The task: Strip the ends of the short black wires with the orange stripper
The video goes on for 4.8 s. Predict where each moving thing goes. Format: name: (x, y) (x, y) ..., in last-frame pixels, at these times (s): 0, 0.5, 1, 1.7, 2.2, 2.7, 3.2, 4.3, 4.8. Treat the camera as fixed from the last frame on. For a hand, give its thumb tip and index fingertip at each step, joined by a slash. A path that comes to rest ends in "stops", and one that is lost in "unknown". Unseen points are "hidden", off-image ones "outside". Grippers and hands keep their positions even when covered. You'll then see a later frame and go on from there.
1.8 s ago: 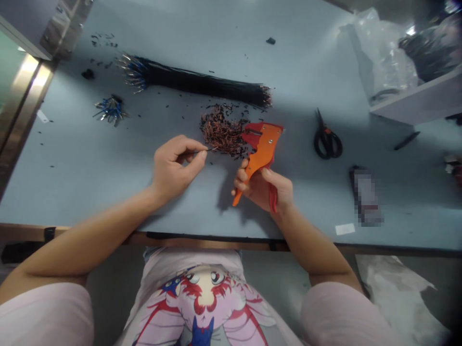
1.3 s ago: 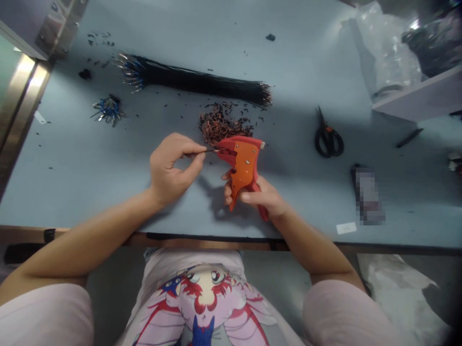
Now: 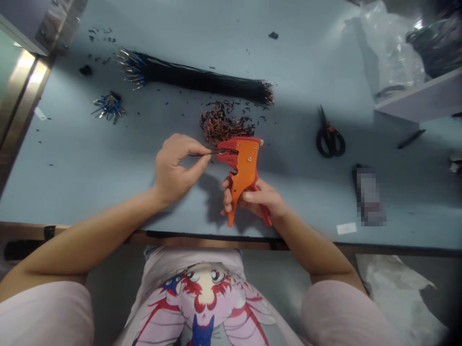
orange and red wire stripper: (245, 170) (244, 171) (241, 173) (243, 173) (246, 174) (249, 169) (251, 159) (246, 166) (243, 170)
short black wire: (211, 153) (210, 155) (211, 156) (210, 157) (208, 161) (208, 156) (207, 150) (195, 134) (201, 138)
left hand: (208, 154)/(208, 157) (209, 155)/(209, 159) (210, 155)/(211, 159) (210, 157)/(212, 160) (210, 160)/(213, 165) (208, 156)/(211, 158) (206, 153)/(208, 154) (196, 131)/(197, 138) (202, 141)/(203, 144)
right hand: (244, 196)/(224, 186) (242, 200)/(224, 187) (241, 197)/(225, 191) (238, 195)/(230, 195) (238, 198)/(238, 200) (249, 188)/(237, 189) (256, 179)/(237, 173) (242, 194)/(225, 172) (239, 196)/(227, 179)

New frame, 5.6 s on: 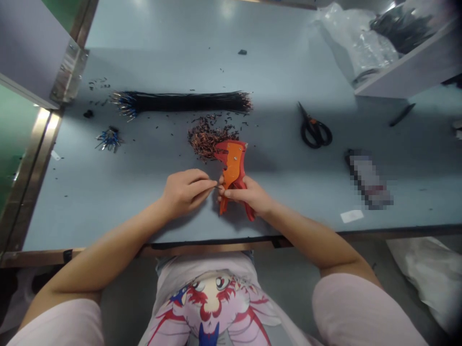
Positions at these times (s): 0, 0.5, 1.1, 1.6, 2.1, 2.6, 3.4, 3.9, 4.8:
orange and red wire stripper: (232, 170) (230, 171) (231, 175) (230, 175) (230, 175) (228, 176) (233, 176) (233, 181) (231, 182)
short black wire: (216, 185) (204, 171) (209, 175) (195, 160) (196, 162) (197, 162) (209, 177) (213, 186) (213, 187)
left hand: (211, 189)/(217, 186) (207, 174)/(207, 171) (211, 179)/(211, 179) (193, 163)/(195, 162) (194, 165)/(198, 164) (194, 166)/(198, 164) (207, 180)/(210, 180) (216, 187)/(220, 187) (217, 188)/(221, 188)
right hand: (223, 194)/(222, 182) (230, 194)/(218, 185) (232, 200)/(218, 192) (230, 201)/(218, 193) (230, 202)/(217, 194) (228, 203)/(216, 195) (234, 203)/(219, 196) (236, 208)/(222, 206) (231, 205)/(226, 207)

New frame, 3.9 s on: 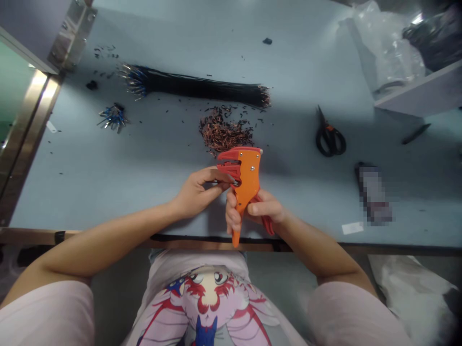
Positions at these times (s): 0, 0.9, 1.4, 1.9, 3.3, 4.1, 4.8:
orange and red wire stripper: (248, 181) (247, 181) (245, 178) (248, 168) (249, 166) (257, 165) (242, 171)
short black wire: (224, 183) (223, 184) (223, 182) (226, 175) (194, 139) (187, 131) (207, 153)
left hand: (227, 184)/(232, 185) (228, 185)/(232, 185) (227, 184)/(232, 184) (225, 180)/(227, 183) (193, 141)/(197, 140) (183, 135)/(187, 134) (205, 153)/(206, 154)
right hand: (250, 209)/(233, 205) (245, 206)/(237, 207) (242, 197)/(242, 205) (242, 174)/(246, 187) (242, 194)/(232, 177) (254, 189)/(235, 169) (239, 194)/(229, 182)

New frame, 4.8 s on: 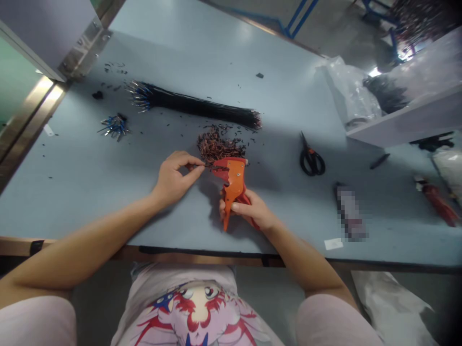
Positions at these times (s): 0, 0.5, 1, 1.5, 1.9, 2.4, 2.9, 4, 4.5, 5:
orange and red wire stripper: (235, 185) (235, 188) (237, 188) (235, 190) (246, 182) (241, 182) (238, 189) (236, 190) (240, 190) (241, 190)
short black wire: (204, 166) (208, 171) (209, 172) (204, 175) (204, 169) (203, 169) (207, 175) (207, 176) (204, 178) (207, 174)
left hand: (202, 166)/(203, 167) (206, 171)/(208, 172) (208, 173)/(209, 174) (206, 175)/(207, 178) (204, 170)/(206, 171) (201, 170)/(203, 173) (207, 176)/(207, 177) (207, 176)/(207, 181) (207, 178)/(208, 180) (204, 176)/(208, 176)
right hand: (232, 207)/(223, 195) (232, 212)/(220, 201) (231, 206)/(226, 205) (224, 210)/(228, 211) (241, 204)/(231, 197) (240, 208)/(226, 197) (234, 220)/(223, 206) (231, 209)/(225, 210) (235, 210)/(230, 211) (251, 217)/(225, 206)

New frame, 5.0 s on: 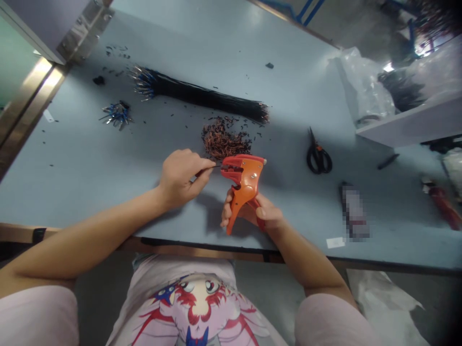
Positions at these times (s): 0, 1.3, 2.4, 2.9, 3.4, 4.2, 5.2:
orange and red wire stripper: (248, 185) (213, 201) (210, 201) (210, 201) (210, 200) (237, 174) (241, 180)
short black wire: (212, 167) (222, 179) (215, 165) (220, 167) (184, 125) (192, 131) (221, 181)
left hand: (210, 170)/(214, 169) (216, 178)/(220, 178) (213, 166)/(214, 167) (214, 168)/(215, 167) (185, 134)/(184, 134) (191, 137)/(195, 139) (223, 183)/(229, 184)
right hand: (258, 213)/(229, 201) (233, 196)/(235, 186) (247, 182)/(250, 162) (223, 206)/(229, 193) (225, 214)/(228, 194) (249, 186)/(226, 185) (250, 190)/(226, 197)

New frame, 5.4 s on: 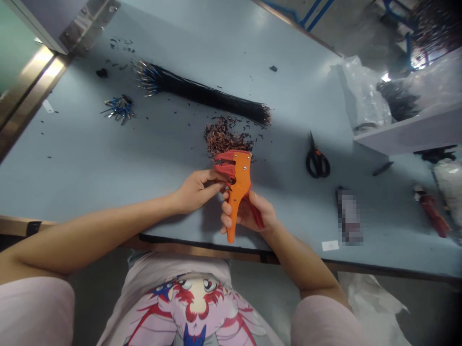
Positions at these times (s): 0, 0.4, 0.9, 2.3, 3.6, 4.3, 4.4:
orange and red wire stripper: (241, 181) (241, 182) (240, 182) (239, 180) (243, 178) (256, 171) (255, 172)
short black wire: (221, 182) (220, 184) (220, 185) (220, 183) (223, 178) (201, 148) (203, 159)
left hand: (223, 185)/(232, 186) (223, 188)/(233, 188) (223, 188)/(234, 188) (224, 187)/(232, 189) (224, 185)/(225, 186) (204, 152)/(201, 155) (207, 158)/(204, 161)
right hand: (250, 192)/(227, 199) (247, 193)/(230, 200) (248, 193)/(232, 199) (241, 191)/(232, 201) (246, 178)/(237, 198) (268, 177)/(239, 185) (267, 181)/(239, 186)

